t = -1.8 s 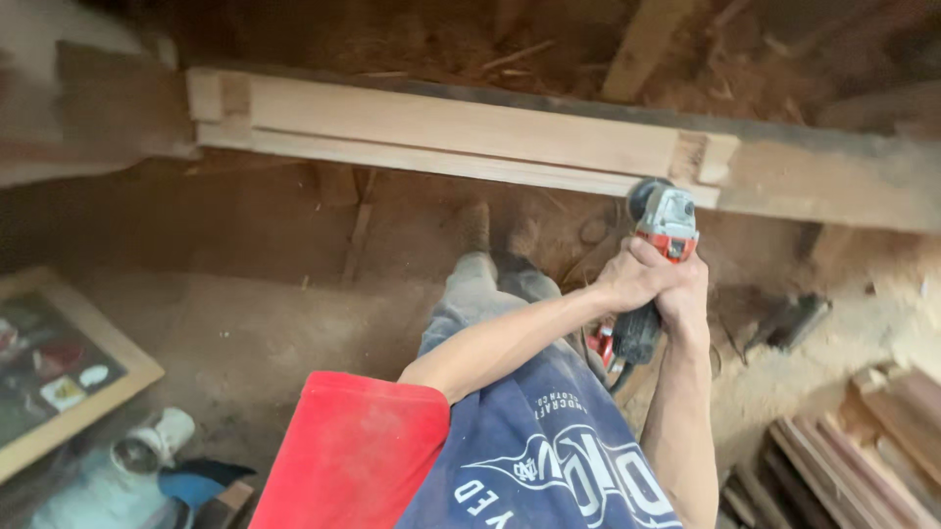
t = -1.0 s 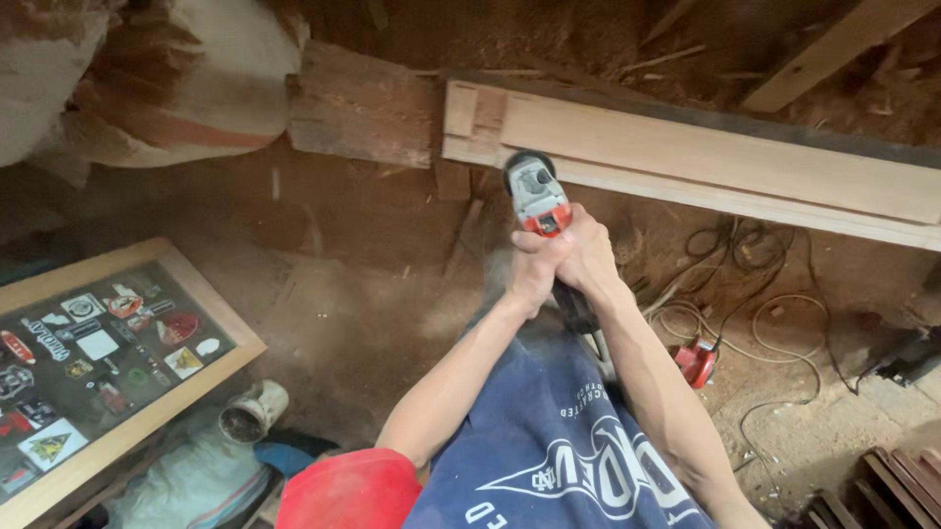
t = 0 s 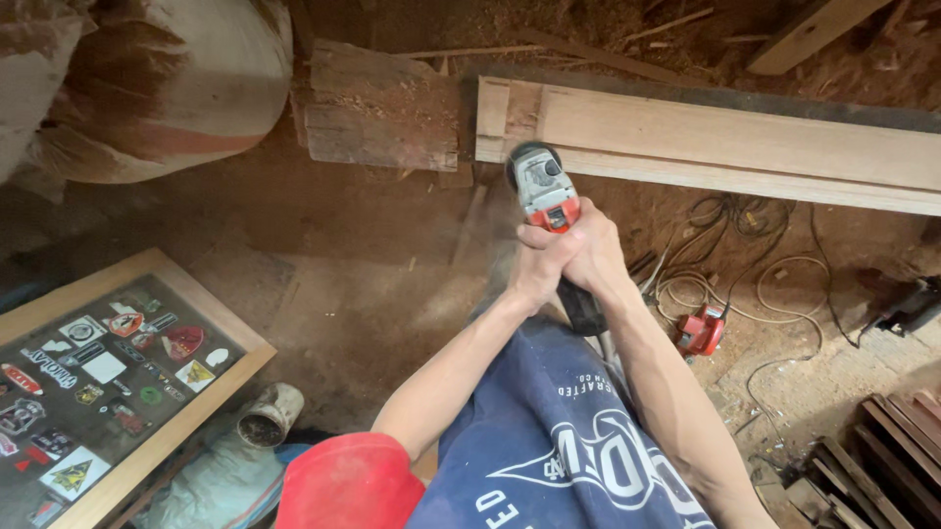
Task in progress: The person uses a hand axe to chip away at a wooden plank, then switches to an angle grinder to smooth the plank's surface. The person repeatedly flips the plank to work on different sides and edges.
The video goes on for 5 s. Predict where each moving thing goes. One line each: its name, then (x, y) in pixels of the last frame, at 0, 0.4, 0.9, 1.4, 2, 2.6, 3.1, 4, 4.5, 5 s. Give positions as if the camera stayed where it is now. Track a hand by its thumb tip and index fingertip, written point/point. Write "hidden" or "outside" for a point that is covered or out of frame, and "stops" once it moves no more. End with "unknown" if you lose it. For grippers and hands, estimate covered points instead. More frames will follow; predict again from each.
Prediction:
angle grinder: (556, 225) (592, 233) (512, 218) (654, 238) (846, 263) outside outside outside stops
pale notched wooden plank: (720, 147) (720, 147) (720, 147) (720, 147) (720, 147) (720, 147) (773, 114) (842, 129) (766, 276) (577, 453)
left hand: (577, 234)/(576, 216) (614, 244)/(614, 227) (532, 230)/(533, 210) (680, 252)/(679, 239) (902, 304)/(886, 251) outside (841, 151)/(932, 86) (903, 170)/outside (746, 281)/(754, 229) (586, 412)/(543, 438)
right hand: (523, 235)/(562, 215) (560, 236)/(594, 225) (485, 236)/(528, 214) (627, 238)/(648, 235) (842, 259)/(805, 240) outside outside outside outside/(927, 87) (653, 515)/(634, 461)

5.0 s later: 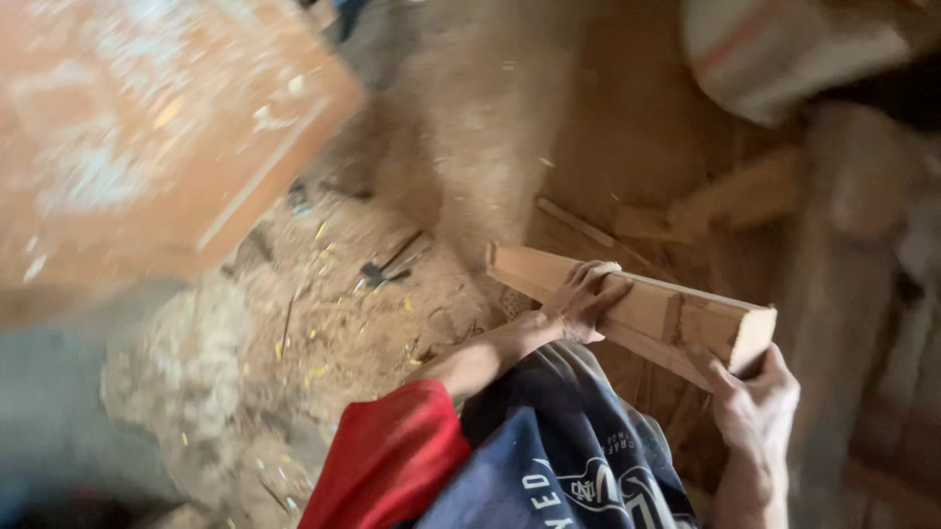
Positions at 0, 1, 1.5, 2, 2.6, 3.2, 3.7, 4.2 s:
angle grinder: outside outside outside outside outside (310, 493) outside outside
pale notched wooden plank: (625, 309) (340, 191) (191, 209) (191, 209) (191, 209) (191, 209) (191, 209) hidden
left hand: (605, 328)/(630, 282) (474, 268)/(461, 283) (399, 267)/(394, 286) (446, 315)/(458, 326) (436, 311)/(454, 310) (347, 442)/(359, 445) (310, 461)/(323, 457) (331, 468)/(342, 468)
right hand: (697, 349)/(727, 341) (343, 186)/(305, 158) (412, 249)/(402, 251) (396, 305)/(391, 311) outside (325, 461)/(321, 448) outside (364, 455)/(365, 454)

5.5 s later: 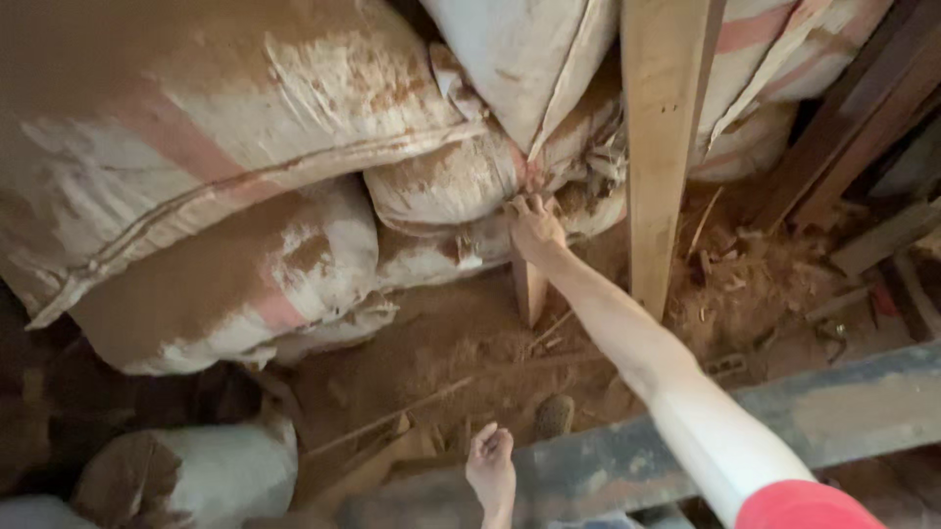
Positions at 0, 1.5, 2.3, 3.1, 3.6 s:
reddish-brown grooved wooden plank: (529, 267) (725, 411) (797, 413) outside outside
left hand: (505, 428)/(496, 421) (788, 475)/(844, 411) (697, 459)/(724, 391) outside outside
right hand: (519, 231)/(505, 203) (931, 522)/outside (844, 453)/(901, 440) (896, 482)/(891, 473) outside

